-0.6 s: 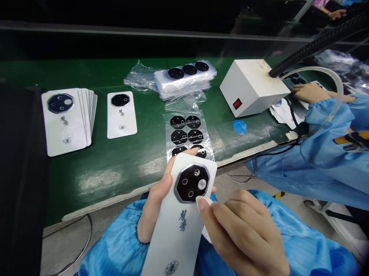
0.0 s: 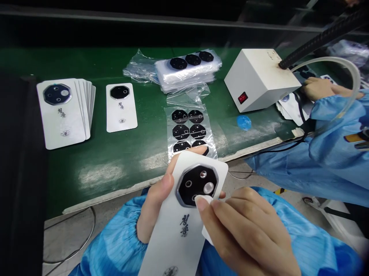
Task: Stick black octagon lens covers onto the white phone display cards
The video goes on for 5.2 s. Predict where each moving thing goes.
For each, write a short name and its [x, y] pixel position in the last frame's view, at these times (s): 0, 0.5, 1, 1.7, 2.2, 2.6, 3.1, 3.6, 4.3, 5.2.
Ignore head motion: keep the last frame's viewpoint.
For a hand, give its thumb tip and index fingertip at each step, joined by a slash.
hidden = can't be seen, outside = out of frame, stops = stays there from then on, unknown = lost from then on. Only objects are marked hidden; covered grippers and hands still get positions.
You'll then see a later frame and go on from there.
white phone display card: [183, 222] [182, 221] [180, 219] [179, 222] [180, 220] [180, 215] [167, 177] [172, 173] [173, 174] [174, 175]
white cleaning wipe: [206, 219] [204, 197] [215, 216] [230, 240] [230, 235] [230, 231] [227, 133] stops
black octagon lens cover: [199, 147] [199, 147] [199, 147] [199, 147] [199, 147] [199, 147] [199, 147] [208, 147] [208, 147] [209, 152]
right hand: [209, 205]/[201, 216] [202, 216]/[199, 213] [216, 216]/[210, 221] [247, 217]/[227, 217] unknown

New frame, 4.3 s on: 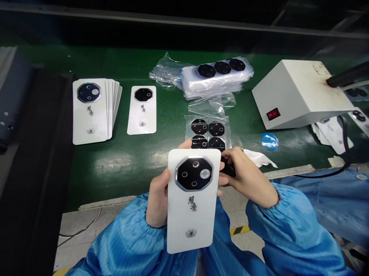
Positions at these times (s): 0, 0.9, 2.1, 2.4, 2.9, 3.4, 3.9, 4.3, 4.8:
white phone display card: [193, 201] [193, 202] [200, 206] [201, 207] [201, 206] [201, 207] [200, 210] [199, 216] [199, 218]
black octagon lens cover: [227, 166] [228, 173] [206, 181] [206, 181] [207, 180] [207, 181] [204, 184] [202, 190] [201, 189]
left hand: [174, 162]/[189, 139] [174, 161]/[192, 140] [198, 185]/[196, 156] [199, 188]/[196, 156] [199, 185]/[198, 155] [199, 182]/[196, 156] [195, 185]/[193, 157] [193, 196]/[189, 155] [190, 192]/[184, 152]
right hand: [221, 169]/[220, 160] [223, 184]/[221, 166] [201, 196]/[210, 170] [203, 196]/[206, 173] [204, 197]/[210, 170] [207, 195]/[208, 170] [201, 204]/[207, 173] [204, 212]/[207, 178] [202, 204]/[206, 174]

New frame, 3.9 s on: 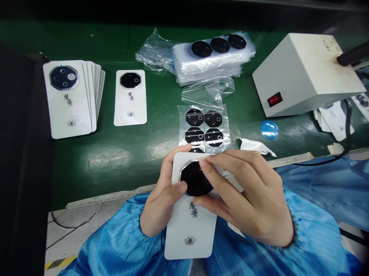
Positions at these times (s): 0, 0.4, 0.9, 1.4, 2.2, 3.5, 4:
white phone display card: [193, 205] [191, 214] [191, 216] [192, 214] [123, 254] [136, 223] [145, 220]
black octagon lens cover: [197, 179] [195, 184] [194, 183] [194, 180] [125, 212] [139, 187] [148, 188]
left hand: [188, 178]/[186, 148] [184, 191]/[179, 146] [182, 186]/[174, 142] [186, 187]/[173, 139] [139, 229]/[60, 174] [135, 210]/[58, 158] [152, 209]/[70, 150]
right hand: [195, 198]/[201, 165] [198, 207]/[200, 171] [196, 198]/[199, 167] [197, 192]/[197, 167] [158, 185]/[138, 175] [154, 200]/[164, 206] [161, 201]/[168, 204]

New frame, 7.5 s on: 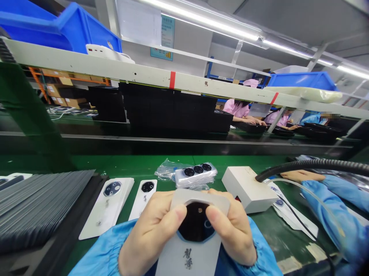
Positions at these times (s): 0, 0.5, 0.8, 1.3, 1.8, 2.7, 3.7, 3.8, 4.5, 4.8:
white phone display card: [190, 249] [194, 253] [188, 264] outside [146, 202] stops
white phone display card: [105, 207] [105, 207] [105, 207] [105, 207] [105, 207] [118, 192] outside outside outside outside
black octagon lens cover: [196, 222] [199, 226] [181, 233] [169, 241] [150, 186] [152, 189] stops
clear plastic sleeve of lens covers: [196, 229] [196, 229] [196, 229] [196, 229] [194, 245] [195, 239] [196, 232] stops
left hand: [192, 201]/[204, 222] [195, 207]/[191, 236] [178, 209]/[171, 231] [169, 251]/[168, 231] [146, 188]/[139, 177] [128, 189]/[120, 179] outside/[213, 263] outside/[212, 261] [199, 259]/[206, 247] [195, 255]/[199, 240]
right hand: [209, 206]/[207, 228] [207, 211]/[216, 229] [181, 211]/[193, 230] [168, 229]/[164, 234] [187, 224]/[187, 228] outside/[174, 272] [220, 260]/[219, 260] [220, 262]/[220, 264] [222, 269]/[220, 272] [222, 269]/[216, 263]

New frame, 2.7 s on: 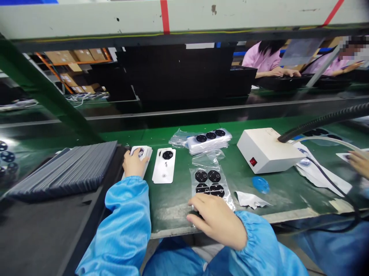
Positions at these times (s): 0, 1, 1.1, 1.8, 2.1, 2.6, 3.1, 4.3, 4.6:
white phone display card: [138, 157] [219, 237] [220, 238] [224, 247] [221, 243] [215, 233] [213, 229] [216, 234] [216, 236]
left hand: [147, 156]/[139, 148] [224, 221]/[224, 207] [224, 222]/[223, 206] [211, 203]/[218, 196] [207, 201]/[211, 191] [203, 196]/[208, 189] [199, 196]/[204, 188] [205, 203]/[211, 196] [204, 203]/[212, 197]
right hand: [189, 215]/[191, 211] [230, 205]/[229, 205] [230, 207]/[229, 208] [232, 211]/[229, 213] [232, 211]/[225, 206] [216, 222]/[208, 205] [228, 220]/[221, 208] [224, 202]/[223, 204] [222, 204]/[222, 207]

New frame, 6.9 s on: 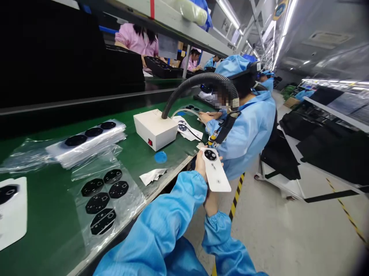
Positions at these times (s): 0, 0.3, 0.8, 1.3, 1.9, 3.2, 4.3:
white phone display card: [215, 169] [214, 161] [219, 161] [142, 248] outside outside outside
left hand: [203, 150]/[211, 149] [205, 142]/[213, 143] [211, 142]/[220, 143] [133, 200]/[149, 186] outside/[46, 226] outside/[30, 228] outside

